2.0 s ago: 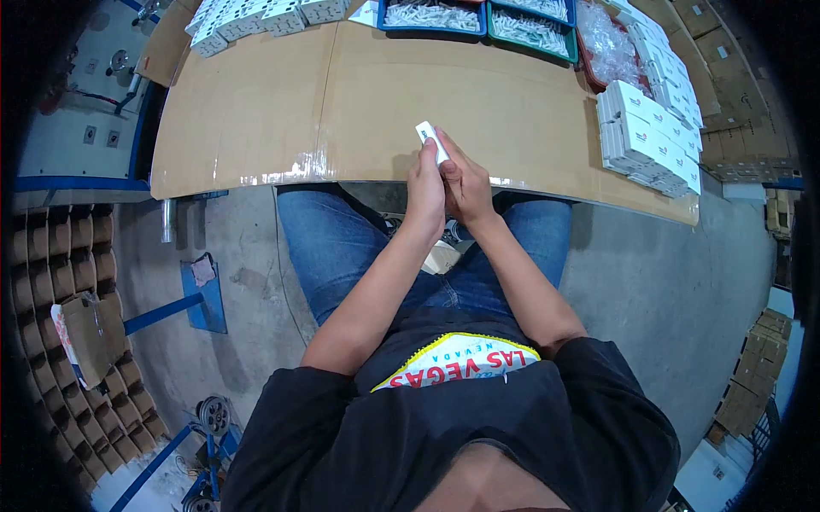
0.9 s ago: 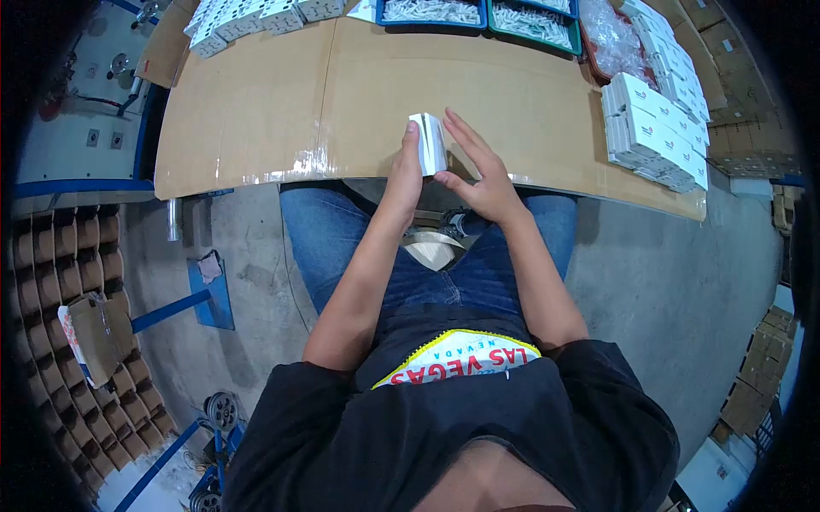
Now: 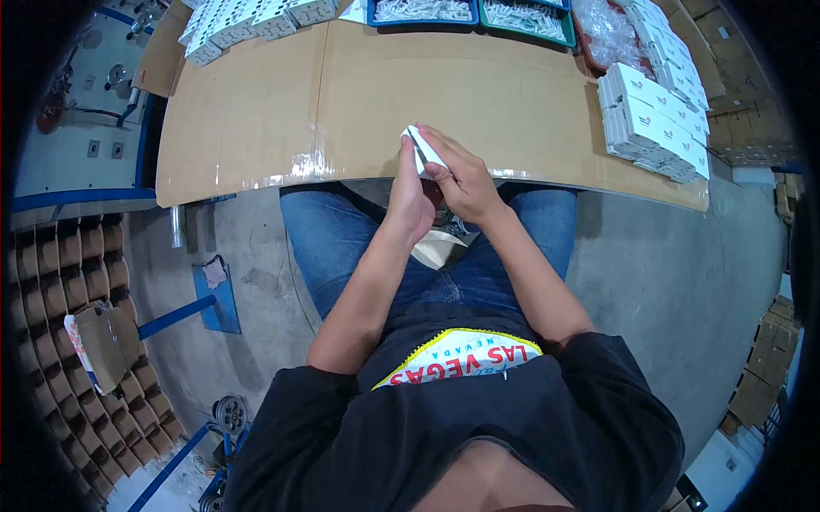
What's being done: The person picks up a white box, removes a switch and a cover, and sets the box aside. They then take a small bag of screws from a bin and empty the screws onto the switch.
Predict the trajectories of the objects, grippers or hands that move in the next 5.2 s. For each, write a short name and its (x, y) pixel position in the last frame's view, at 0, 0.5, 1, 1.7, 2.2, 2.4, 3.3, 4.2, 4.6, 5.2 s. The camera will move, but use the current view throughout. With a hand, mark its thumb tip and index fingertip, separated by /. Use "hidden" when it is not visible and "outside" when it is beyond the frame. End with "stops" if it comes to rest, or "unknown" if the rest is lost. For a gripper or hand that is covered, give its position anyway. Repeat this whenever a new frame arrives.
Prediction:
white square switch base: (416, 151) (422, 155) (432, 162) (428, 157) (429, 158) (428, 159) (434, 143) (431, 137) (429, 137) (445, 148)
white square cover plate: (427, 147) (430, 147) (437, 151) (431, 148) (432, 149) (433, 148) (441, 140) (443, 132) (442, 131) (454, 143)
left hand: (403, 136)/(437, 134) (409, 136)/(445, 139) (406, 138)/(443, 145) (409, 139)/(459, 146) (413, 141)/(460, 147) (413, 141)/(461, 148) (454, 168)/(420, 122) (453, 169)/(412, 115) unknown
right hand: (424, 167)/(423, 132) (436, 156)/(424, 132) (471, 131)/(450, 129) (469, 133)/(460, 152) (471, 134)/(461, 153) (470, 135)/(461, 154) (447, 157)/(437, 130) (453, 146)/(441, 125) (449, 148)/(439, 126) (455, 142)/(450, 121)

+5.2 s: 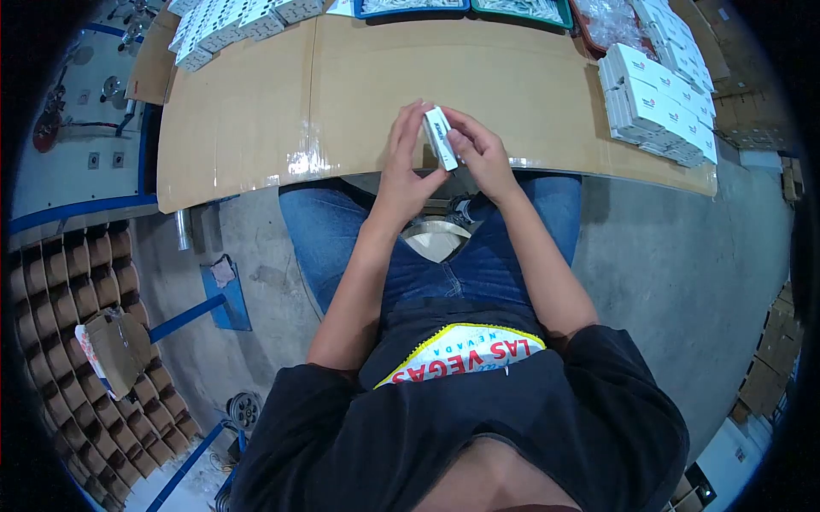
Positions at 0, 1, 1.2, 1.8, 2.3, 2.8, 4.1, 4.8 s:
white square switch base: (438, 140) (418, 146) (417, 132) (395, 131) (389, 135) (388, 135) (443, 153) (419, 148)
white square cover plate: (447, 133) (427, 138) (429, 133) (408, 132) (402, 136) (408, 144) (453, 143) (427, 145)
left hand: (443, 166)/(419, 102) (383, 125)/(433, 130) (404, 129)/(430, 121) (394, 130)/(420, 126) (390, 136)/(411, 129) (389, 128)/(390, 118) (483, 191)/(421, 102) (395, 127)/(433, 127)
right hand: (449, 132)/(443, 110) (421, 168)/(428, 131) (422, 160)/(432, 126) (420, 160)/(415, 128) (416, 163)/(410, 132) (409, 164)/(412, 128) (451, 129)/(431, 131) (417, 174)/(416, 122)

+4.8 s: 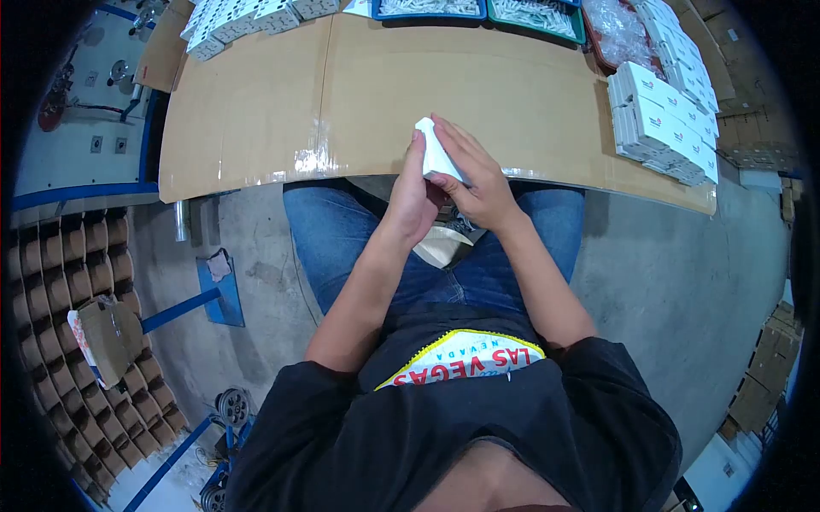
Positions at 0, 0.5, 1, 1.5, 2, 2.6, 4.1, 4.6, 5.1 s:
white square switch base: (433, 154) (429, 156) (424, 140) (423, 141) (425, 145) (430, 152) (425, 115) (433, 97) (433, 97)
white square cover plate: (441, 151) (441, 148) (432, 139) (434, 143) (437, 143) (492, 131) (502, 113) (505, 100) (505, 100)
left hand: (411, 131)/(447, 134) (412, 135)/(443, 135) (429, 141)/(405, 114) (440, 147)/(412, 119) (439, 147)/(413, 120) (442, 157)/(407, 119) (451, 141)/(399, 106) (460, 126)/(406, 91) (455, 124)/(406, 85)
right hand: (430, 180)/(432, 128) (441, 170)/(437, 126) (436, 165)/(435, 129) (447, 158)/(438, 125) (447, 158)/(439, 129) (519, 121)/(507, 121) (504, 132)/(508, 110) (512, 120)/(518, 102) (508, 119)/(529, 96)

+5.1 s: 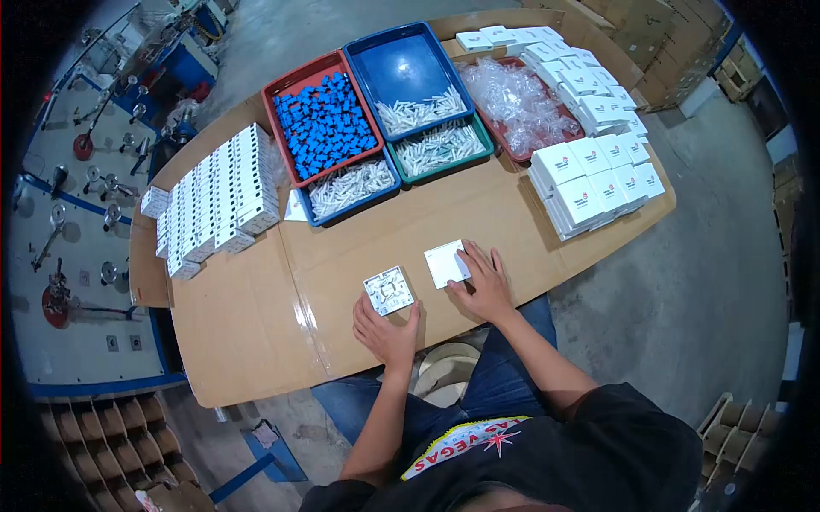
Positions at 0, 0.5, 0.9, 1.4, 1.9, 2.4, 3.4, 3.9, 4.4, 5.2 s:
small clear plastic bag: hidden hidden hidden hidden (501, 64) (420, 285) (405, 326) (423, 326) (400, 306) (410, 292)
left hand: (415, 306)/(363, 294) (415, 307)/(363, 292) (414, 308)/(364, 292) (415, 307)/(366, 289) (417, 309)/(361, 291) (426, 314)/(418, 300) (393, 338)/(394, 333) (410, 340)/(410, 336) (403, 319)/(402, 317) (413, 312)/(403, 303)
right hand: (454, 283)/(463, 251) (453, 281)/(462, 245) (467, 237)/(472, 208) (500, 61)/(506, 58) (505, 61)/(504, 53) (443, 290)/(440, 266) (427, 320)/(425, 308) (440, 313)/(440, 296) (436, 304)/(436, 298) (422, 301)/(418, 296)

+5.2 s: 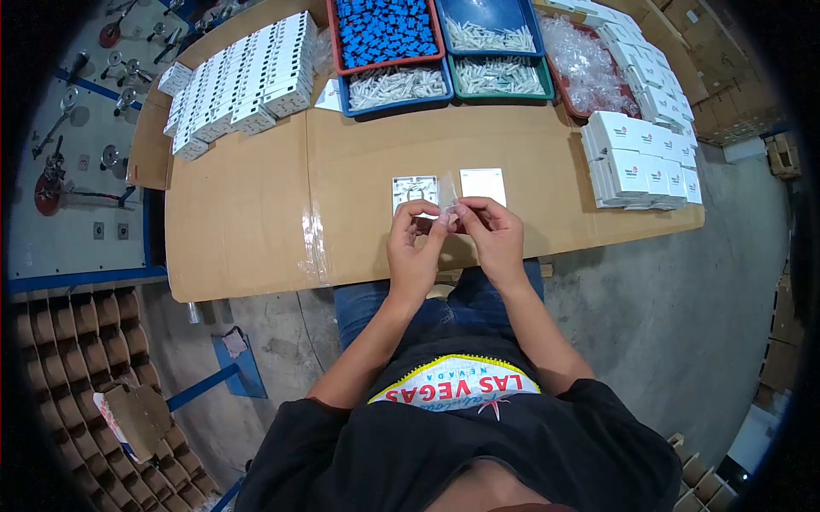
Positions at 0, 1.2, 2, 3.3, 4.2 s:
small clear plastic bag: (448, 197) (441, 213) (442, 212) (436, 235) (386, 214)
left hand: (445, 220)/(437, 207) (421, 207)/(426, 204) (427, 209)/(429, 205) (444, 248)/(435, 225) (400, 212)/(387, 204)
right hand: (459, 210)/(455, 204) (455, 220)/(448, 214) (458, 220)/(451, 213) (444, 235)/(434, 227) (486, 75)/(483, 74)

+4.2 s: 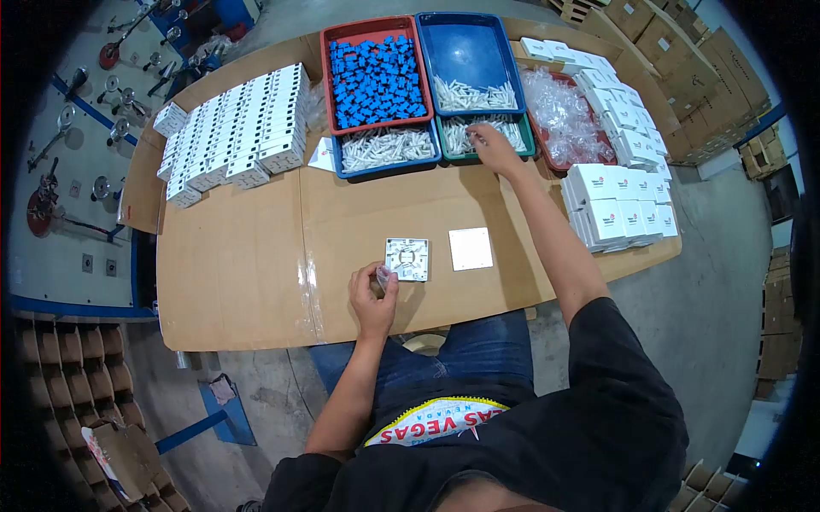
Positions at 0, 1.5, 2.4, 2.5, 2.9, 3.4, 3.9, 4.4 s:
small white wall plug with screw: hidden (421, 222) (390, 268) (389, 269) hidden hidden hidden hidden
right hand: (472, 136)/(469, 134) (420, 220)/(424, 218) (395, 263)/(395, 263) (395, 266)/(394, 266) (387, 280)/(388, 280) (416, 183)/(414, 177) (427, 141)/(419, 135) (422, 169)/(420, 165)

